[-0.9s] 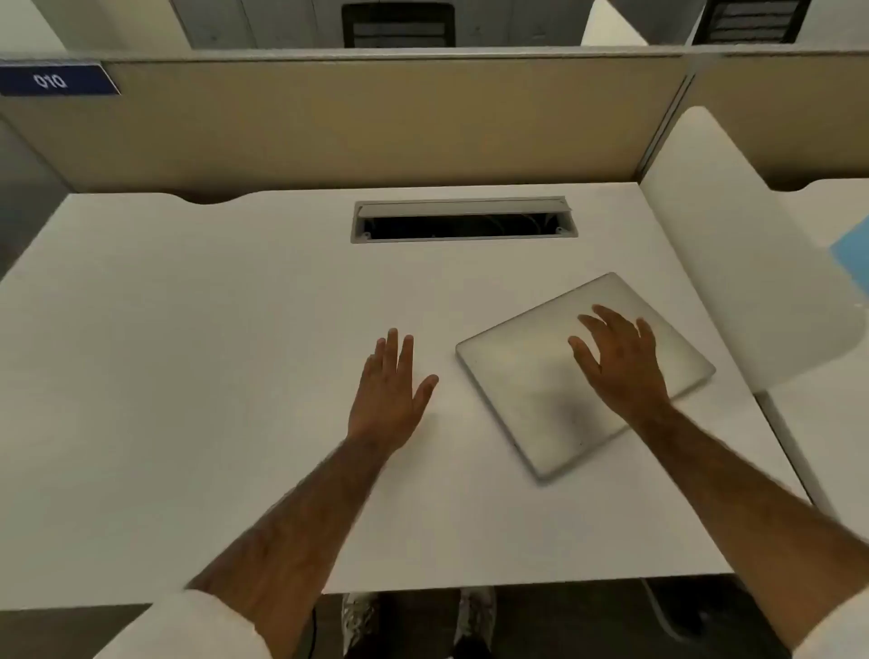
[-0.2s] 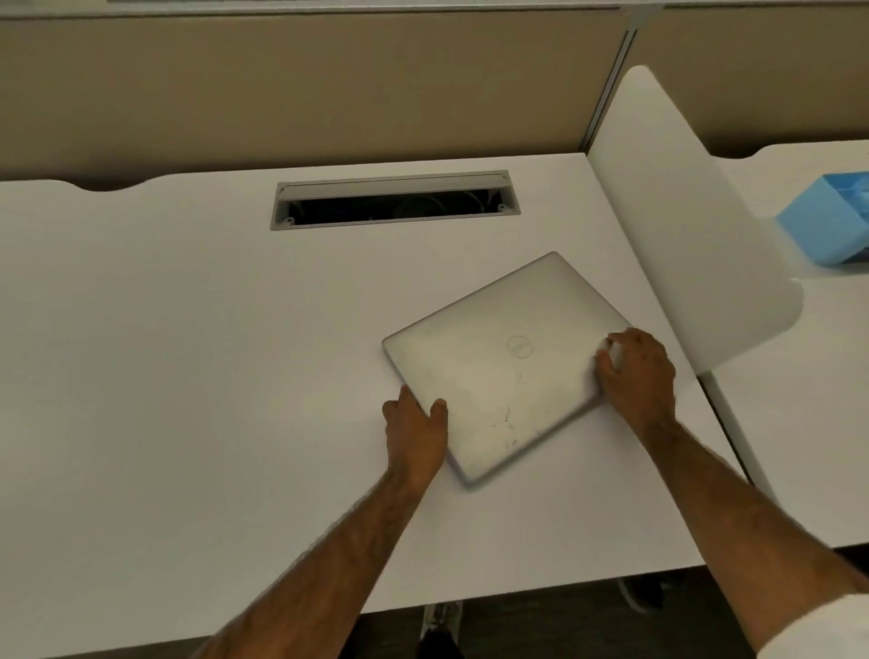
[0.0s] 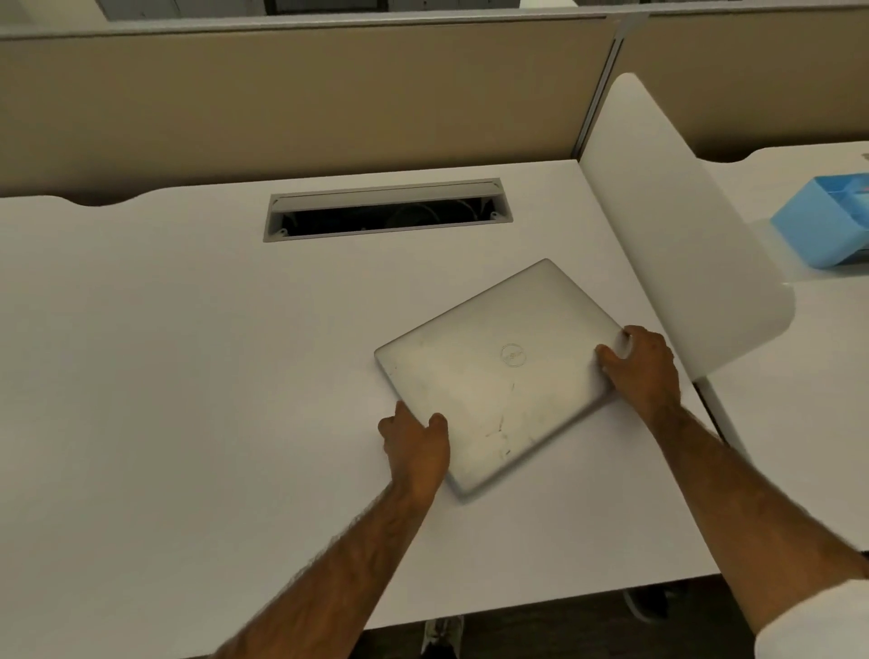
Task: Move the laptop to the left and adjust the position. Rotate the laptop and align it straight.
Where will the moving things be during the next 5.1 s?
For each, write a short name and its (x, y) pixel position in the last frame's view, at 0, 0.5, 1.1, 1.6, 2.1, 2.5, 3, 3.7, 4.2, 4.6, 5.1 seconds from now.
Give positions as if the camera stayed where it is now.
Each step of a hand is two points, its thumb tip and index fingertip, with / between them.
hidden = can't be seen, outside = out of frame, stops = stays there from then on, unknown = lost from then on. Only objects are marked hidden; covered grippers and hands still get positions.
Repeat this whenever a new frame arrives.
silver Dell laptop: (508, 367) (510, 366) (440, 362) (326, 356) (308, 355) (314, 358) (313, 357) (282, 354) (301, 346) stops
left hand: (434, 419)/(426, 414) (435, 411)/(425, 408) (355, 402)/(335, 392) (243, 403)/(225, 395) (222, 371)/(187, 354) (275, 316)/(276, 295) (288, 313)/(289, 294) (240, 336)/(235, 325) (251, 360)/(238, 354) (247, 352)/(237, 350) (262, 376)/(244, 387)
right hand: (597, 351)/(624, 338) (574, 344)/(613, 342) (509, 347)/(554, 346) (407, 339)/(454, 328) (393, 348)/(445, 331) (350, 403)/(399, 415) (330, 383)/(341, 395) (324, 352)/(353, 366) (346, 334)/(373, 342) (361, 333)/(379, 338) (327, 300)/(369, 306)

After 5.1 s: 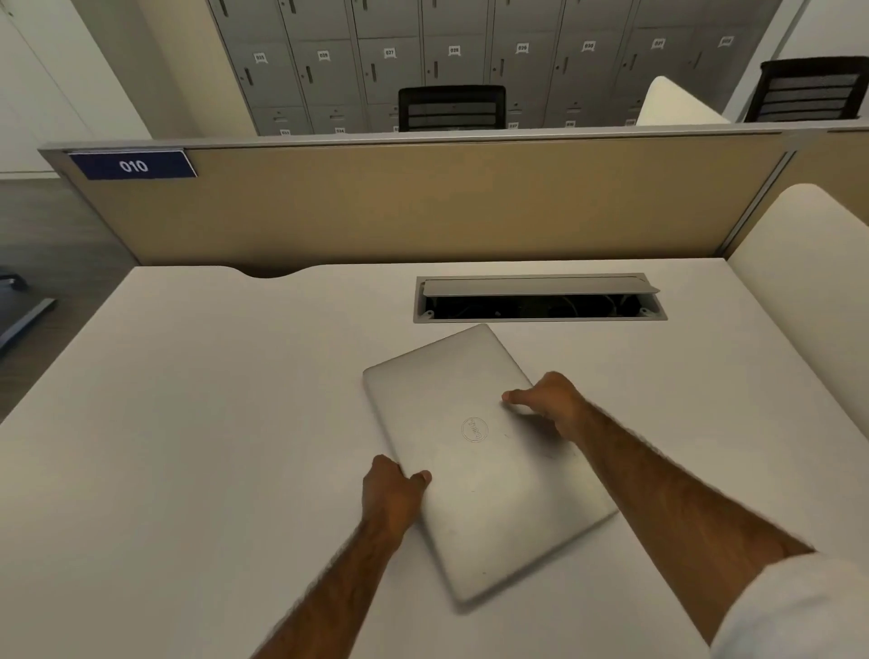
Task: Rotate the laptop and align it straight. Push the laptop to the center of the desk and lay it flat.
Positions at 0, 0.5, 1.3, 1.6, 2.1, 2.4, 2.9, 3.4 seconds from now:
silver Dell laptop: (479, 446) (474, 450) (478, 448) (490, 445) (504, 433) stops
left hand: (427, 472)/(404, 480) (419, 471)/(408, 497) (397, 397)/(378, 371) (397, 418)/(375, 392) (403, 453)/(382, 432) (406, 455)/(382, 441) (409, 439)/(390, 426) (410, 445)/(392, 430)
right hand: (495, 395)/(528, 402) (509, 404)/(533, 388) (548, 489)/(555, 496) (574, 463)/(584, 468) (596, 417)/(620, 436) (595, 414)/(609, 431) (603, 423)/(609, 434) (608, 426)/(612, 436)

